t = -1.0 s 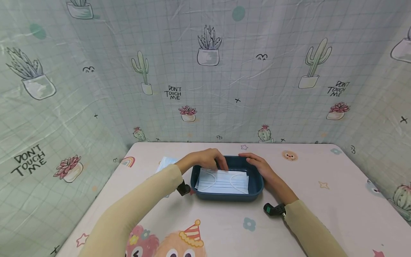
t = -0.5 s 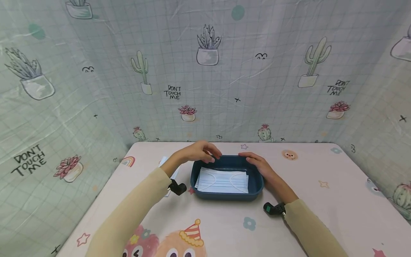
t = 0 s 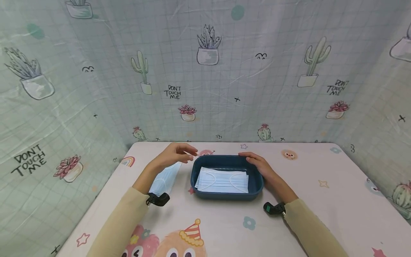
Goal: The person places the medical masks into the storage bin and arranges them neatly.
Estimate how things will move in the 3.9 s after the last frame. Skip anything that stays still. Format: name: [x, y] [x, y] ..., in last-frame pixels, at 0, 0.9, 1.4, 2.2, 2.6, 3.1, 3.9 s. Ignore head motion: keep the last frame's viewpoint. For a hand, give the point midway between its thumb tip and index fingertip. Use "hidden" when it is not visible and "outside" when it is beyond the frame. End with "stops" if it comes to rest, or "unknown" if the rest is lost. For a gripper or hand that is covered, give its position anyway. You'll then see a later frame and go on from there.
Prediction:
light blue medical mask: [166, 178] [166, 178] [166, 178] [166, 178] [160, 179] [156, 180] [155, 181]
left hand: [194, 155] [160, 167] [149, 168] [153, 174] [152, 176] [151, 178] [149, 176]

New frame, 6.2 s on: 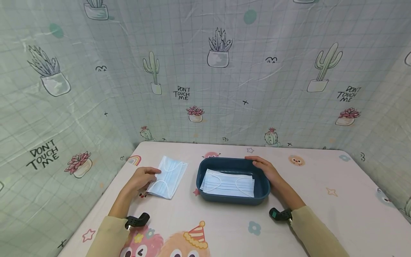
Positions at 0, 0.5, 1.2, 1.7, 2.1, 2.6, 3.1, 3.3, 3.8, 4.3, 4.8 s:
light blue medical mask: [168, 176] [166, 178] [165, 178] [165, 178] [164, 178] [164, 176] [165, 174] [166, 173] [166, 169] [166, 166] [169, 165]
left hand: [156, 177] [157, 176] [156, 177] [156, 177] [156, 177] [156, 175] [156, 172] [156, 170] [156, 167] [157, 164] [158, 162]

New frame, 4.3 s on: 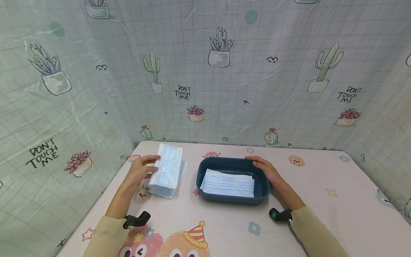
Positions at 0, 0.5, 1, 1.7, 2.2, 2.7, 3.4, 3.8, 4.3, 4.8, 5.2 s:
light blue medical mask: [166, 166] [169, 164] [171, 164] [172, 164] [174, 164] [175, 164] [179, 165] [182, 166] [184, 166] [187, 167] [194, 166]
left hand: [157, 163] [158, 161] [160, 161] [162, 161] [163, 161] [164, 160] [168, 161] [171, 162] [173, 162] [177, 163] [184, 161]

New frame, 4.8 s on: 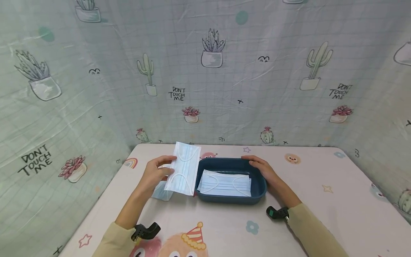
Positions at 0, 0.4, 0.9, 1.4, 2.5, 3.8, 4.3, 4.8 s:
light blue medical mask: [184, 168] [190, 167] [198, 164] [206, 162] [219, 162] [229, 168] [228, 175] [228, 180]
left hand: [173, 164] [180, 162] [189, 159] [198, 155] [213, 154] [225, 158] [228, 165] [230, 171]

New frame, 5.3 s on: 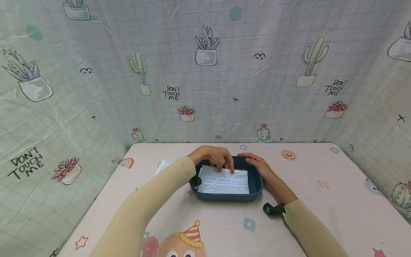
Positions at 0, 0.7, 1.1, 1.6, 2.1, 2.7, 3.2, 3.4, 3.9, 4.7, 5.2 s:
left hand: [225, 172] [223, 172] [224, 173] [223, 174] [225, 171] [219, 162] [206, 154] [195, 155] [159, 158] [151, 169] [154, 174]

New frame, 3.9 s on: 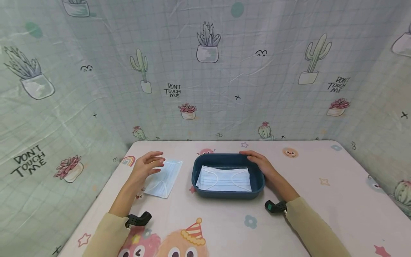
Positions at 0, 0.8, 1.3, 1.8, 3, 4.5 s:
left hand: [161, 156] [153, 167] [155, 172] [152, 174] [149, 176] [157, 176]

